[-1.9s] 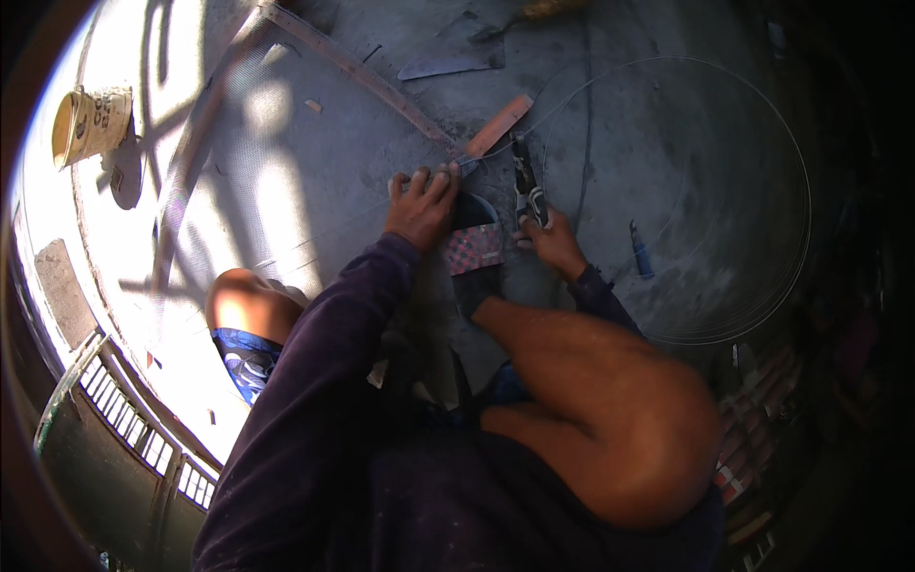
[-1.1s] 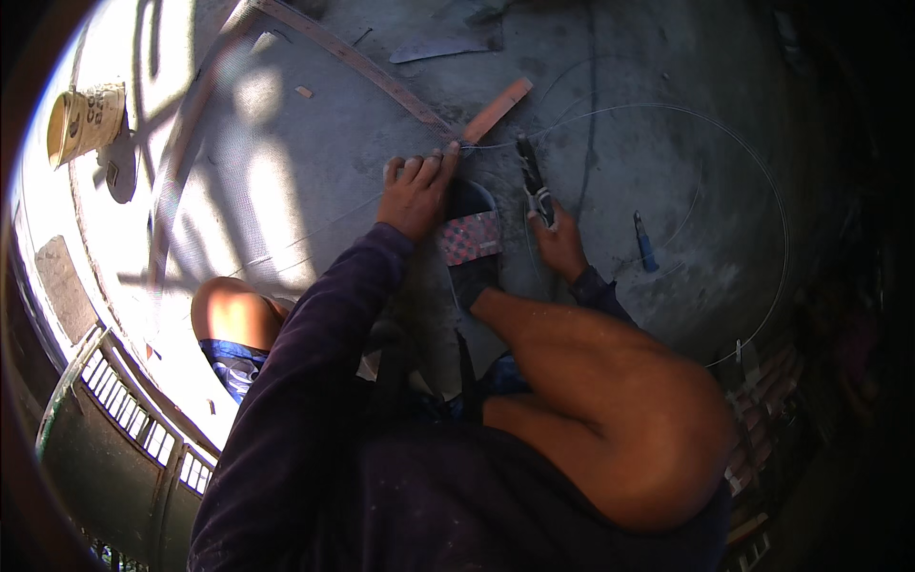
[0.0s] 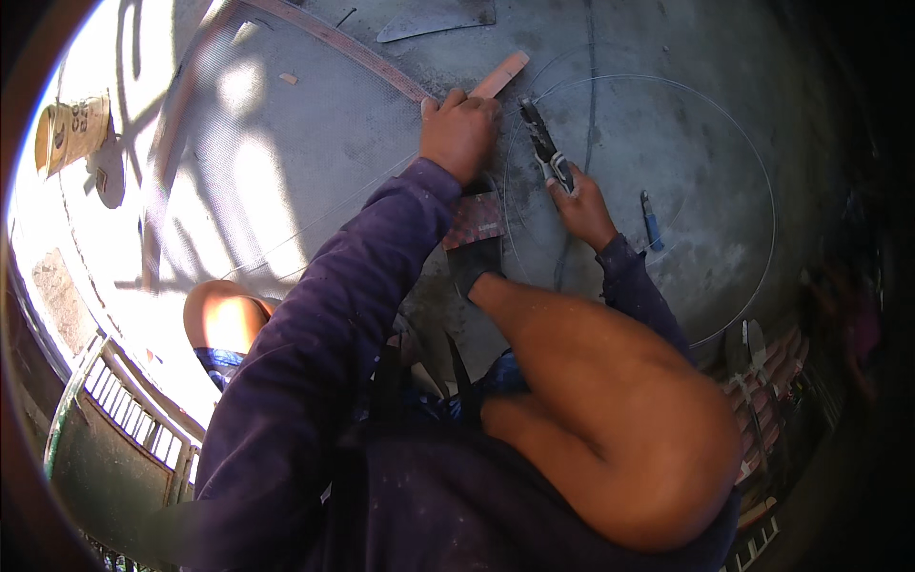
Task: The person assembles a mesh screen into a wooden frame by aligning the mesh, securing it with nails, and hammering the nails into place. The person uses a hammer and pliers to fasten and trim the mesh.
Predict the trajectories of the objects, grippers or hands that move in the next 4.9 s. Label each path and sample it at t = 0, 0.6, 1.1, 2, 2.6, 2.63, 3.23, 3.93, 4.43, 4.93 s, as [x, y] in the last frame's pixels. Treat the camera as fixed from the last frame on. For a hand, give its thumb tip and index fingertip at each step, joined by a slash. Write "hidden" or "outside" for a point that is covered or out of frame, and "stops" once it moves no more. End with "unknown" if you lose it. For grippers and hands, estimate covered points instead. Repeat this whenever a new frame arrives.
black-handled cutting pliers: [546, 146] [539, 134] [539, 139] [575, 162] stops
short metal tie wire: hidden hidden [515, 114] [504, 115] [440, 135] [437, 134] [474, 114] [475, 118] [477, 123] [487, 119]
left hand: [491, 128]/[490, 117] [499, 125]/[512, 117] [498, 126]/[511, 119] [500, 120]/[499, 88] [404, 160]/[402, 160] [403, 160]/[401, 160] [432, 175]/[437, 141] [434, 170]/[432, 131] [439, 165]/[433, 129] [443, 168]/[436, 136]
right hand: [550, 179]/[551, 167] [542, 171]/[542, 152] [531, 182]/[537, 180] [517, 124]/[513, 117] [484, 127]/[483, 112] [480, 129]/[480, 115] [486, 115]/[485, 112] [480, 123]/[494, 145] [473, 165]/[477, 155] [463, 96]/[466, 88]

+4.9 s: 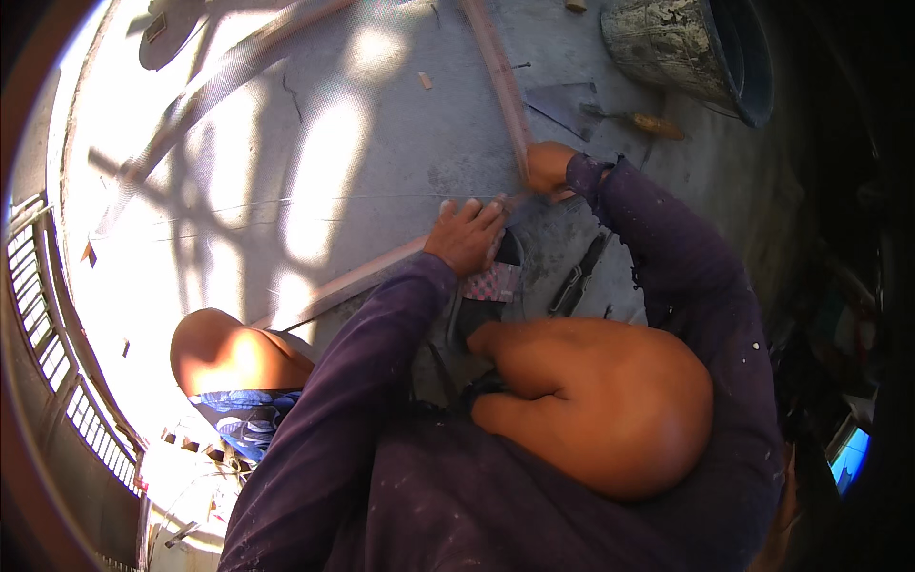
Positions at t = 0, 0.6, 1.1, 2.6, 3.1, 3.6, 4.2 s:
short metal tie wire: [542, 211] [549, 210] hidden [558, 227] [549, 221] [579, 238] [560, 200]
left hand: [495, 234]/[507, 206] [493, 235]/[506, 210] [496, 238]/[504, 210] [508, 251]/[528, 223] [496, 247]/[521, 220] [496, 249]/[516, 233] [500, 250]/[521, 231]
right hand: [534, 182]/[536, 175] [559, 230]/[562, 229] [526, 202]/[520, 212] [565, 232]/[564, 255] [540, 225]/[529, 239] [584, 261]/[591, 251] [557, 200]/[565, 190]

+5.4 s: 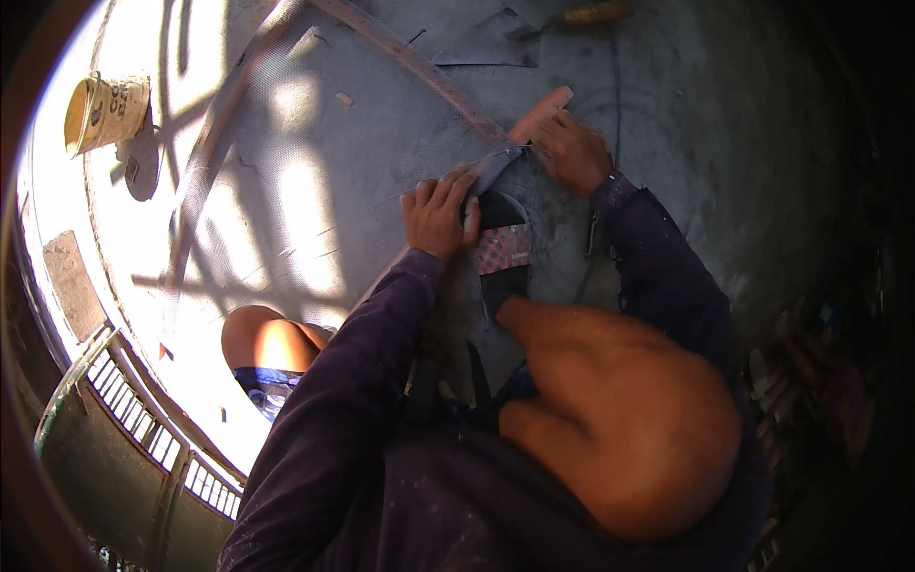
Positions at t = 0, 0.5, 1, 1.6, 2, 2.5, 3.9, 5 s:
short metal tie wire: [525, 144] [516, 153] [503, 146] [507, 137] [512, 147] [514, 151] hidden hidden
right hand: [538, 146]/[537, 139] [495, 165]/[499, 173] [520, 172]/[519, 149] [508, 135]/[517, 131] [520, 139]/[522, 131] [511, 161]/[525, 144] [532, 165]/[524, 155] [513, 179]/[526, 154]

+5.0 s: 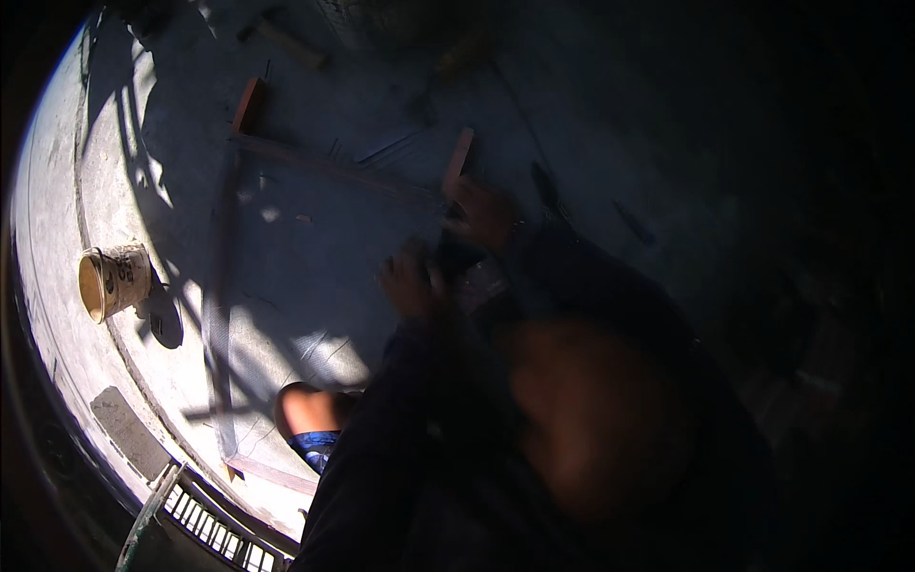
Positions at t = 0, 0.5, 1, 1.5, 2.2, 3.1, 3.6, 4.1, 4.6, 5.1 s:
claw hammer with wooden handle: [286, 39] [286, 39] [286, 39] [266, 44] [506, 185] [525, 287] [506, 281] [568, 213] [559, 206] [500, 198]
left hand: [429, 264]/[423, 244] [432, 265]/[411, 236] [438, 260]/[414, 236] [436, 260]/[422, 244] [425, 255]/[410, 240] stops
right hand: [457, 222]/[458, 198] [558, 193]/[573, 167] [346, 92]/[345, 70] [265, 63]/[275, 65] [497, 213]/[491, 196] [529, 242]/[527, 234] [512, 248]/[509, 237] [514, 230]/[513, 215] [517, 197]/[520, 203] [508, 212]/[517, 218]

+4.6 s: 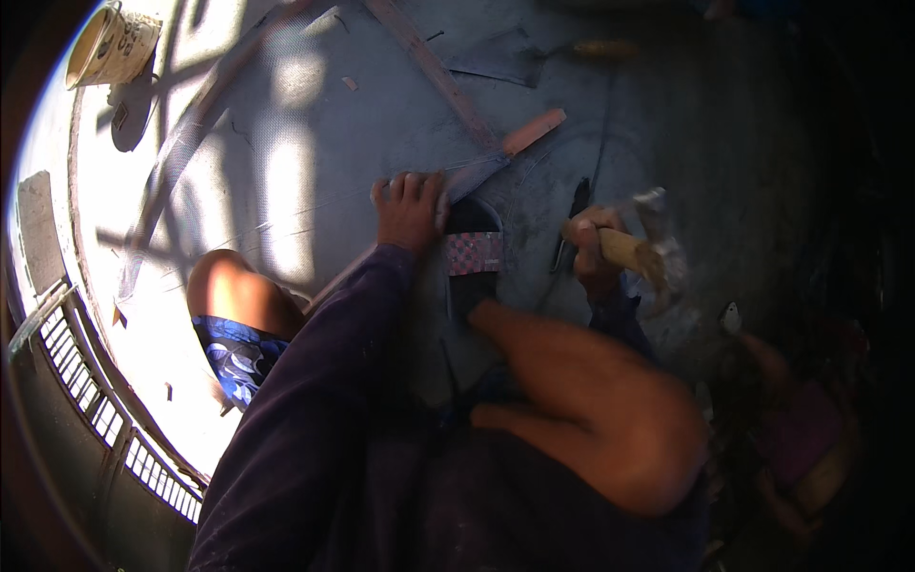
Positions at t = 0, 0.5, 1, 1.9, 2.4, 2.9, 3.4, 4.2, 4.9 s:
claw hammer with wooden handle: [629, 252] [562, 199] [578, 194] hidden hidden hidden [653, 136] stops
left hand: [442, 200]/[439, 173] [444, 197]/[440, 173] [443, 197]/[439, 169] [360, 290]/[347, 262] [342, 306]/[318, 277] [339, 381]/[324, 334] [275, 378]/[261, 349] [284, 398]/[257, 360] [83, 406]/[59, 348]
right hand: [590, 212]/[585, 219] [552, 214]/[557, 225] [545, 221]/[547, 233] [588, 244]/[600, 232] [528, 165]/[531, 134] [591, 207]/[616, 187] [575, 185]/[577, 163] unknown

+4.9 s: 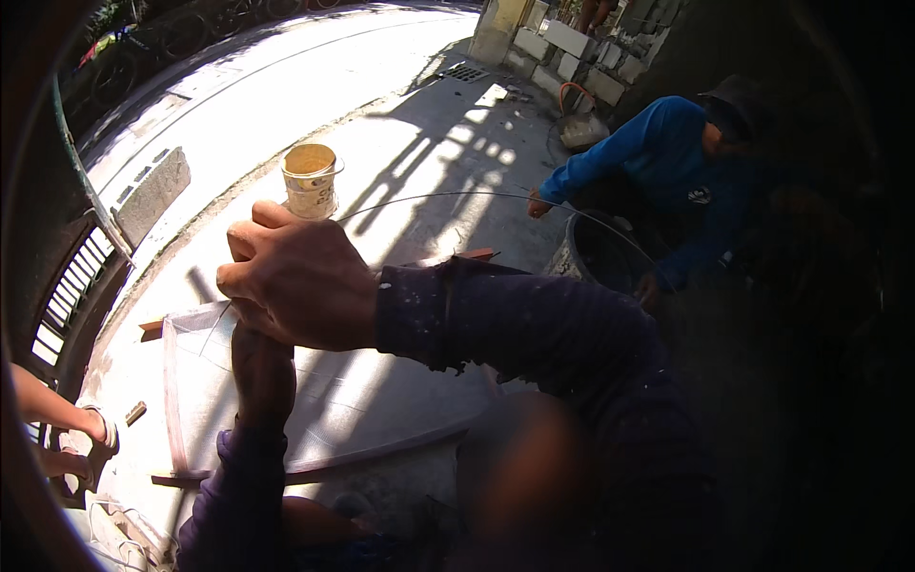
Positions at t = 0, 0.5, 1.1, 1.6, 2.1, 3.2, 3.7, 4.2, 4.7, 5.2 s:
long thin metal wire: [479, 193] [397, 187] [413, 209] [223, 553] [254, 461] [497, 441] [331, 325] [335, 338] [350, 347] [349, 351]
left hand: [271, 297]/[278, 267] [323, 209]/[342, 195] [168, 228]/[171, 212] [189, 89]/[206, 98] [360, 227]/[368, 229] [426, 254]/[430, 251] [430, 259]/[433, 257] stops
right hand: [247, 303]/[251, 290] [428, 232]/[436, 191] [499, 351]/[503, 362] [311, 531]/[294, 518] [472, 203]/[477, 206] [458, 250]/[465, 256] [460, 255]/[465, 256] [454, 265]/[456, 271] [450, 264]/[451, 263] [450, 258]/[455, 251]

